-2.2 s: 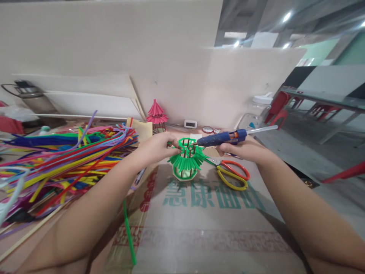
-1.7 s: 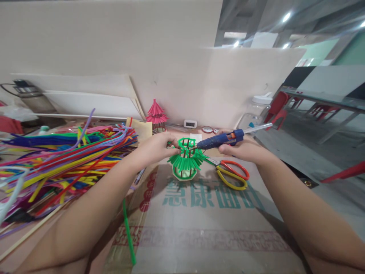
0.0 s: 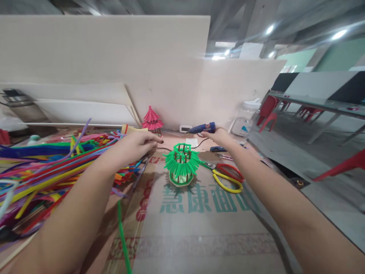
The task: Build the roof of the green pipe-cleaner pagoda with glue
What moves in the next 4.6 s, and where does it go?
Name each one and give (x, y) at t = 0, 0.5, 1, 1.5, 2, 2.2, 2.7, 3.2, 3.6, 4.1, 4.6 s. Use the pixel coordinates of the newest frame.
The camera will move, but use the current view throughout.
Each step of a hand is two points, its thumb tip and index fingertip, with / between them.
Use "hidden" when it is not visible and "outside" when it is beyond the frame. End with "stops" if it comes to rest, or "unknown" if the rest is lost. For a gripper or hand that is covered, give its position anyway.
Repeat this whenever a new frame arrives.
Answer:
blue hot glue gun: (204, 129) (200, 135) (203, 138) stops
tiny green pipe-cleaner piece: (159, 140) (159, 130) (171, 131) (184, 147) (188, 153) (185, 154) (185, 154) (185, 154) hidden hidden hidden
left hand: (160, 144)/(163, 145) (159, 133)/(161, 127) (170, 135)/(171, 130) (181, 151)/(184, 145) (182, 161)/(178, 133) (184, 163)/(183, 137) (185, 164)/(186, 139) (186, 164)/(188, 140) stops
right hand: (202, 133)/(204, 134) (201, 141)/(203, 139) (214, 135)/(214, 135) (187, 149)/(185, 150) (192, 149)/(192, 153) (189, 152)/(190, 155) (188, 152)/(189, 156) (188, 154)/(188, 157) (196, 152)/(191, 154) (194, 161)/(190, 162) (188, 160)/(188, 165)

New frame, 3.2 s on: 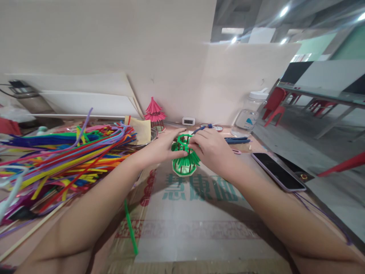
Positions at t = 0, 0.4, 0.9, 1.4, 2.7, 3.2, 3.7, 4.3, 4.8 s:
left hand: (188, 154)/(189, 131) (186, 153)/(190, 131) (187, 154)/(190, 131) (187, 153)/(191, 132) (187, 145)/(188, 144) (188, 145)/(187, 145) (187, 146)/(188, 145) (185, 151)/(184, 129) (185, 152)/(187, 129)
right hand: (189, 144)/(189, 147) (197, 143)/(193, 144) (195, 151)/(191, 152) (189, 150)/(189, 156) (190, 150)/(190, 155) (190, 150)/(190, 154) (190, 150)/(190, 154) (198, 144)/(188, 141) (189, 143)/(187, 144)

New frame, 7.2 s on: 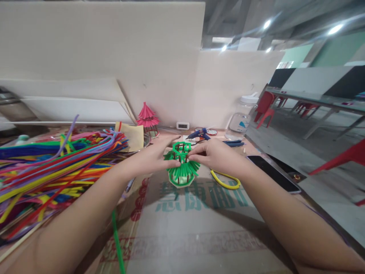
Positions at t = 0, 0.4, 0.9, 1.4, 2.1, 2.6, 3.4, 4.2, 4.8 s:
left hand: (181, 164)/(184, 136) (182, 162)/(186, 138) (184, 158)/(187, 141) (183, 166)/(183, 136) (175, 152)/(172, 138) (168, 153)/(167, 135) (177, 153)/(181, 141) (181, 157)/(186, 152) (181, 157)/(184, 153)
right hand: (190, 158)/(190, 166) (191, 157)/(191, 164) (189, 158)/(190, 165) (192, 159)/(194, 165) (196, 154)/(192, 150) (195, 161)/(199, 166) (189, 154)/(179, 152) stops

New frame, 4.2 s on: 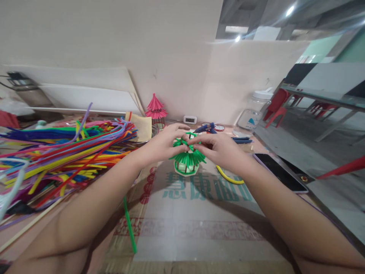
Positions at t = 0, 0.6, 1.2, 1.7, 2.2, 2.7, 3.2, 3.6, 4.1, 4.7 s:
short green pipe-cleaner strip: hidden hidden hidden hidden hidden hidden (206, 143) (212, 148) (207, 135) (208, 129)
left hand: (189, 149)/(194, 143) (189, 148)/(192, 145) (189, 149)/(193, 133) (167, 110)/(159, 128) (176, 125)/(173, 109) (177, 126)/(176, 115) (177, 126)/(177, 118) (177, 126)/(177, 119) (189, 150)/(189, 124) (193, 156)/(198, 131)
right hand: (195, 145)/(187, 146) (196, 147)/(186, 144) (204, 136)/(198, 135) (217, 123)/(220, 131) (200, 151)/(198, 148) (204, 147)/(200, 145) (209, 148)/(205, 142) (212, 145)/(211, 142) (213, 137)/(212, 138) (203, 139)/(200, 136)

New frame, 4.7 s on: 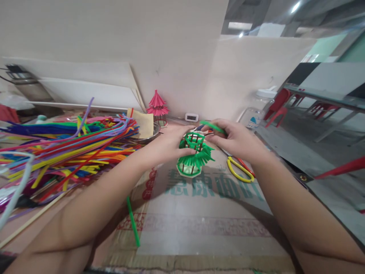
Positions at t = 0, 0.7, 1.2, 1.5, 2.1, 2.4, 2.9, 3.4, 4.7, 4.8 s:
short green pipe-cleaner strip: (212, 126) (196, 140) (196, 140) (194, 141) (193, 144) (200, 139) (207, 121) (205, 126) (213, 118) (214, 118)
left hand: (195, 153)/(201, 128) (190, 142)/(190, 141) (192, 143)/(195, 141) (195, 145)/(195, 143) (196, 146)/(197, 143) (191, 132)/(193, 128) (184, 122)/(187, 123) (191, 130)/(185, 131) (185, 118)/(187, 117) (185, 119)/(187, 116)
right hand: (206, 136)/(203, 133) (197, 148)/(191, 147) (196, 148)/(190, 148) (196, 148)/(190, 149) (195, 148)/(191, 147) (196, 147)/(191, 143) (221, 123)/(211, 123) (218, 125)/(210, 128) (224, 123)/(220, 124) (225, 122)/(221, 124)

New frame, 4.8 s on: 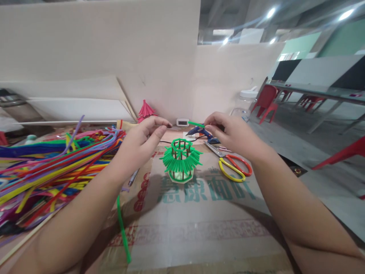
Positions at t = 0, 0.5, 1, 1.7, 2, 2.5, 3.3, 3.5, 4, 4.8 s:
short green pipe-cleaner strip: (197, 125) (184, 137) (196, 135) (189, 144) (185, 144) (183, 145) stops
left hand: (166, 129)/(170, 126) (177, 139)/(176, 141) (172, 138)/(174, 139) (184, 157)/(189, 134) (179, 155)/(185, 129) (174, 145)/(178, 143) (177, 144)/(181, 144) stops
right hand: (207, 127)/(204, 129) (194, 136)/(191, 139) (206, 131)/(198, 134) (197, 141)/(190, 144) (194, 142)/(188, 143) (192, 141)/(186, 144) (191, 143)/(185, 145) stops

